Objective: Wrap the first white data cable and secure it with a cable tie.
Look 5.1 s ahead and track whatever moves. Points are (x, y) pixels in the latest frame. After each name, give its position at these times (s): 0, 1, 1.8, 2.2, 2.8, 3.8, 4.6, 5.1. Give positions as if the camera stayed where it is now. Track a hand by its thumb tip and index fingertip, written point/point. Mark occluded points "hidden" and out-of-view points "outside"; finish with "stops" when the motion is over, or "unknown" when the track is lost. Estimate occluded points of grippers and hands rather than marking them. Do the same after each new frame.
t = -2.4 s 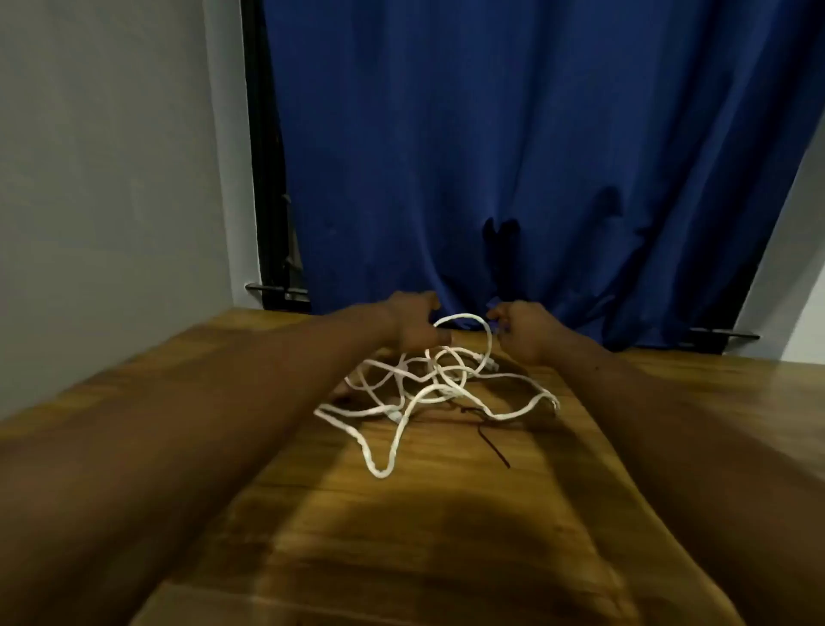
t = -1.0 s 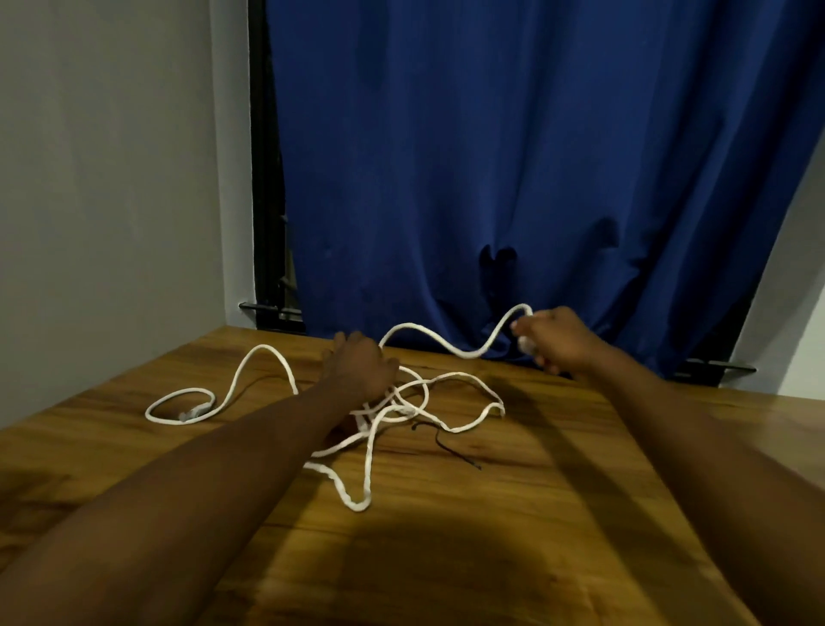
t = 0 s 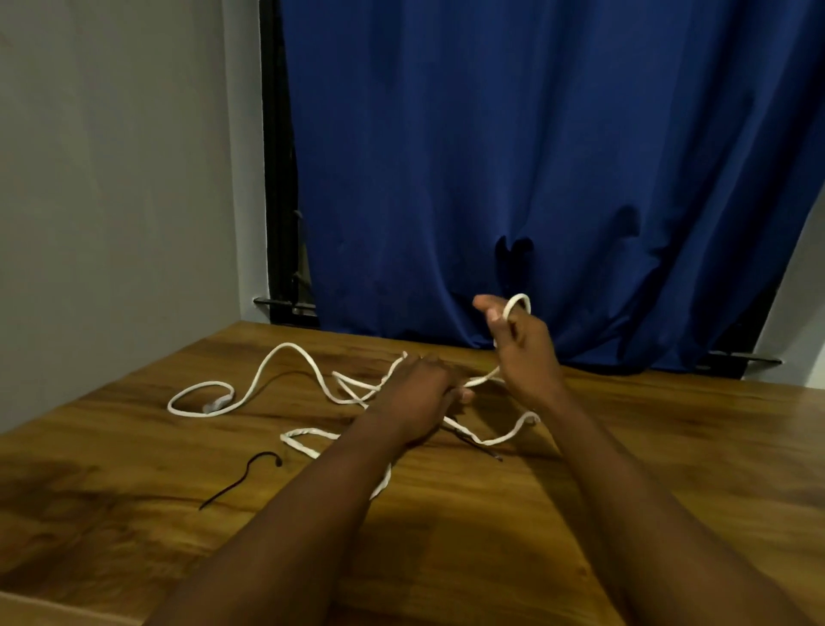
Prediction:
white data cable: (487, 374) (459, 410) (511, 326) (475, 348) (440, 360) (488, 336) (431, 381) (491, 322)
white data cable: (329, 391) (329, 391) (329, 391) (329, 391) (329, 391) (346, 392) (329, 385) (321, 388)
left hand: (471, 386)/(464, 394) (437, 380)/(442, 373) (466, 362)/(478, 354) (443, 366)/(443, 350) (442, 359)/(442, 350) (452, 374)/(452, 368) (392, 353)/(395, 350) (394, 346)/(368, 330)
right hand: (492, 312)/(474, 304) (431, 380)/(453, 407) (485, 335)/(482, 323) (442, 357)/(469, 379) (464, 310)/(470, 341) (462, 349)/(462, 355) (433, 391)/(451, 415) (520, 315)/(524, 336)

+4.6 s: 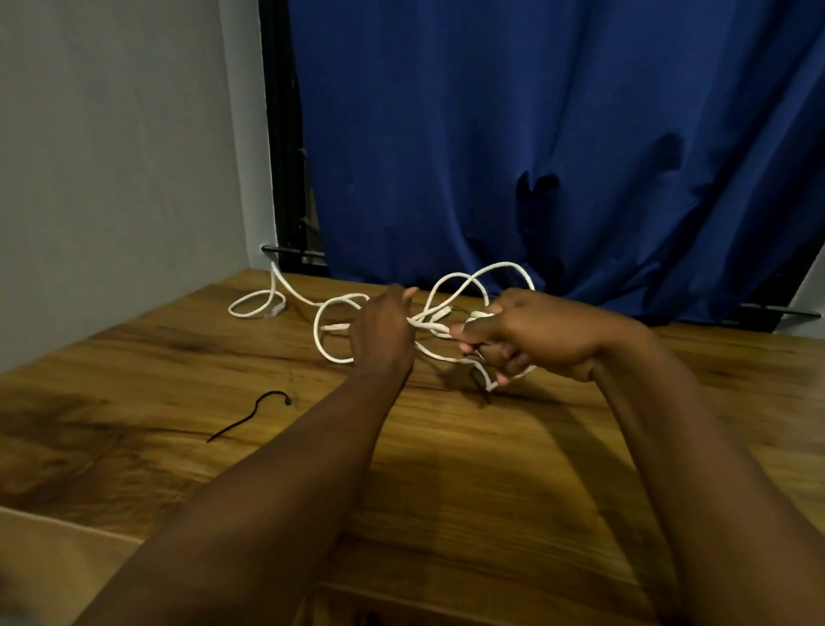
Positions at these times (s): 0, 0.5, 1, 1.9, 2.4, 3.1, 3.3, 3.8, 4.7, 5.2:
white data cable: (445, 323) (513, 254) (533, 281) (597, 241) (653, 223) (572, 278) (575, 216) (542, 295) (547, 240) (530, 247)
left hand: (405, 297)/(407, 294) (407, 289)/(379, 272) (385, 249)/(390, 245) unknown
right hand: (448, 329)/(467, 353) (546, 248)/(550, 270) (578, 261)/(582, 291) (631, 233)/(625, 265) (663, 188)/(664, 172) (596, 238)/(576, 246) (650, 181)/(647, 176) (512, 288)/(529, 329) (558, 200)/(533, 199) (500, 258)/(509, 270)

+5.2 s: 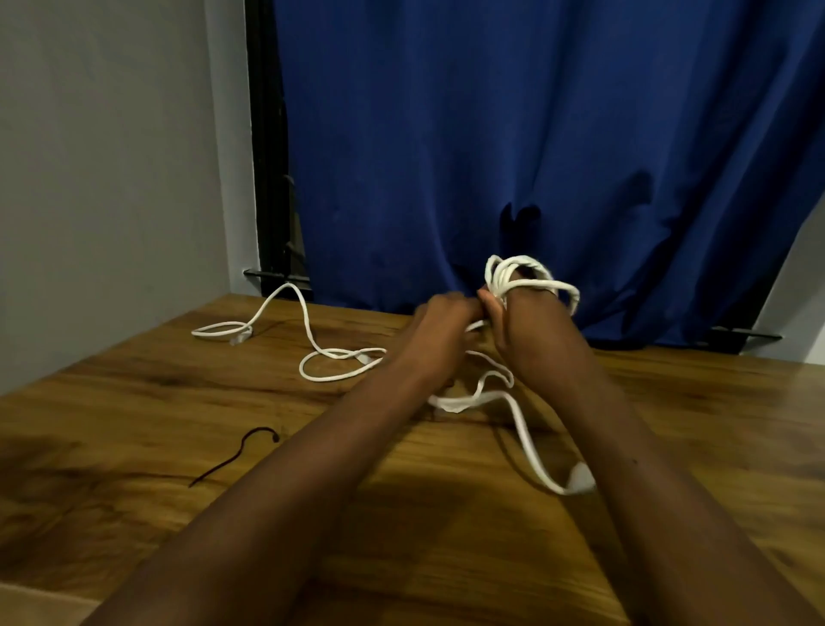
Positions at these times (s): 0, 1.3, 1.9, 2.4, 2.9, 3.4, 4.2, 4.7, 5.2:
white data cable: (518, 279) (516, 305) (447, 337) (556, 285) (466, 347) (467, 342) (445, 341) (338, 374) (267, 374)
left hand: (469, 325)/(478, 324) (469, 340)/(466, 331) (444, 312)/(436, 314) (507, 342)/(489, 348) (491, 324)/(469, 312) (469, 283)/(457, 327) (429, 280)/(443, 333) (344, 287)/(342, 272) (253, 295)/(282, 323)
right hand: (490, 290)/(498, 301) (478, 312)/(490, 336) (440, 319)/(459, 353) (570, 244)/(556, 268) (470, 292)/(452, 345) (469, 270)/(445, 331) (442, 303)/(430, 303) (329, 319)/(324, 332) (266, 293)/(264, 319)

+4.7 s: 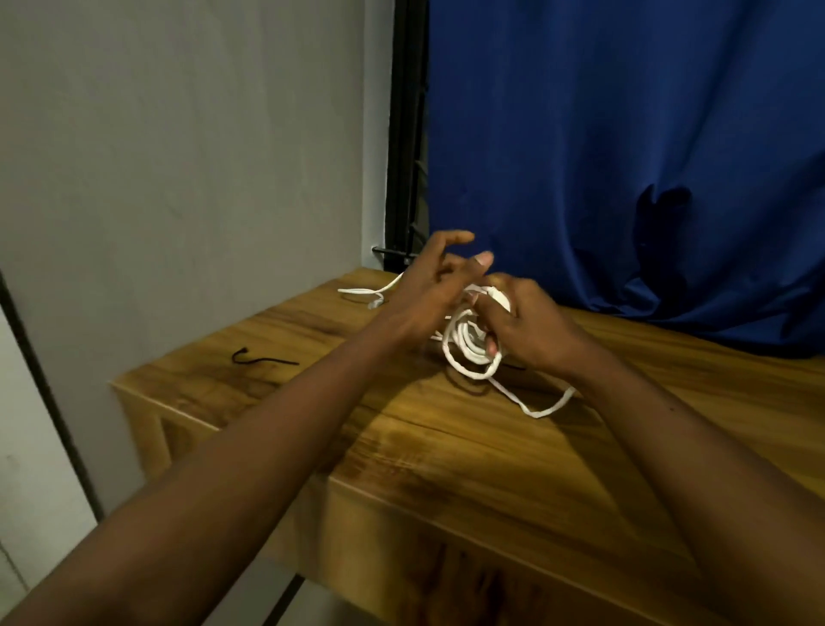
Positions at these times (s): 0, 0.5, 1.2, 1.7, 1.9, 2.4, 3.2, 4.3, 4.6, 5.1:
white data cable: (473, 336) (413, 329) (293, 292) (365, 307) (444, 320) (523, 329) (526, 359) (522, 340) (534, 336) (541, 325)
black cable tie: (260, 360) (260, 360) (349, 337) (412, 320) (484, 301) (540, 327) (543, 333) (552, 319) (554, 315) (553, 312)
left hand: (487, 259)/(482, 248) (408, 263)/(426, 289) (265, 232)/(270, 284) (347, 253)/(353, 292) (436, 264)/(431, 305) (526, 261)/(507, 314) (559, 282)/(534, 329) (538, 291)/(536, 313) (552, 302)/(555, 298) (566, 332)/(574, 290)
right hand: (470, 287)/(464, 299) (418, 261)/(413, 284) (260, 354)/(270, 355) (435, 322)/(422, 328) (509, 306)/(495, 311) (559, 334)/(554, 338) (549, 327)/(557, 338) (537, 320)/(537, 324) (559, 304)/(554, 301) (563, 320)/(556, 314)

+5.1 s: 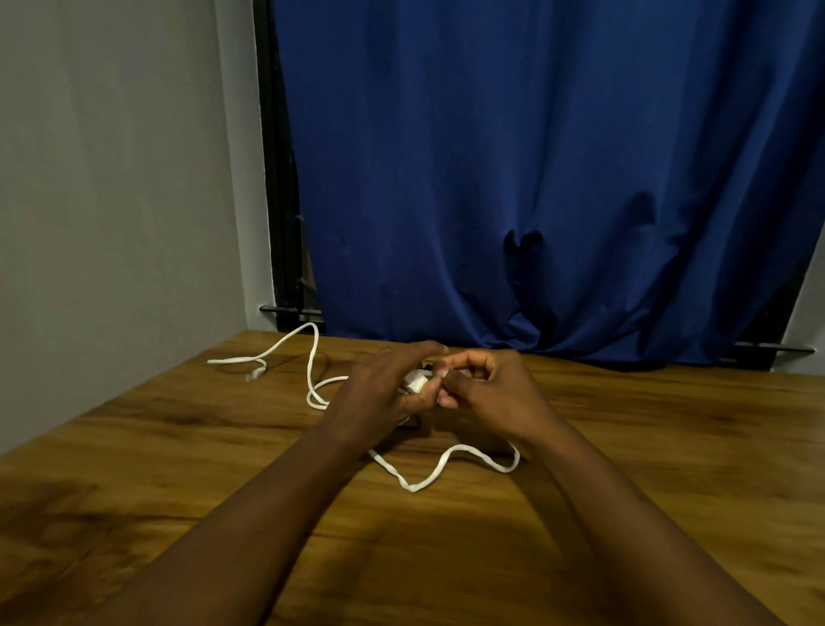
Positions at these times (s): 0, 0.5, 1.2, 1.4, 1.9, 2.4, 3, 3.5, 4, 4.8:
white data cable: (418, 385) (422, 394) (424, 414) (419, 412) (410, 392) (403, 395) (409, 398) (425, 413) (420, 407) (435, 419)
left hand: (442, 389)/(446, 343) (448, 396)/(457, 351) (428, 358)/(436, 367) (418, 352)/(429, 355) (392, 340)/(403, 346) (387, 340)/(396, 345) (393, 338)/(402, 339) (417, 347)/(427, 347) (430, 358)/(426, 308) (434, 375)/(447, 322)
right hand: (441, 374)/(432, 370) (442, 379)/(427, 379) (440, 354)/(445, 346) (431, 357)/(438, 360) (407, 365)/(400, 382) (401, 382)/(391, 381) (404, 377)/(394, 371) (430, 349)/(440, 339) (429, 356)/(421, 354) (432, 385)/(425, 398)

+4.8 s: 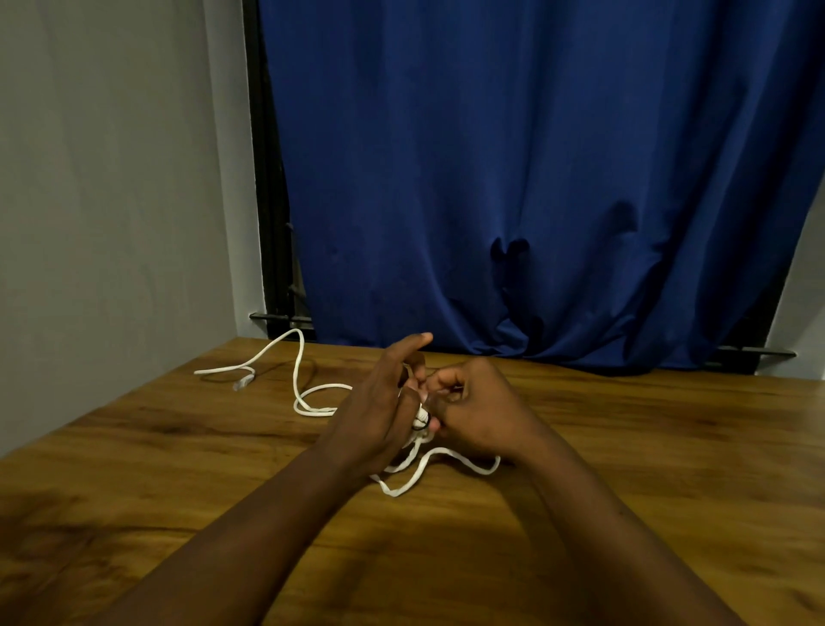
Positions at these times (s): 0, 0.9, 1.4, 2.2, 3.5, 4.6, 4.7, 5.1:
white data cable: (418, 426) (414, 418) (412, 416) (406, 420) (413, 410) (419, 409) (414, 403) (401, 392)
black cable tie: hidden (417, 377) (414, 366) (413, 368) (431, 385) (422, 369) (414, 361) (411, 348)
left hand: (418, 382)/(429, 329) (409, 361)/(418, 378) (410, 365)/(417, 374) (408, 369)/(422, 380) (447, 396)/(449, 392) (418, 351)/(417, 362) (401, 339)/(401, 352) (399, 337)/(386, 349)
right hand: (416, 392)/(409, 405) (421, 365)/(407, 363) (417, 364)/(430, 358) (425, 372)/(415, 367) (438, 375)/(429, 368) (430, 341)/(425, 351) (419, 348)/(411, 357) (403, 349)/(398, 361)

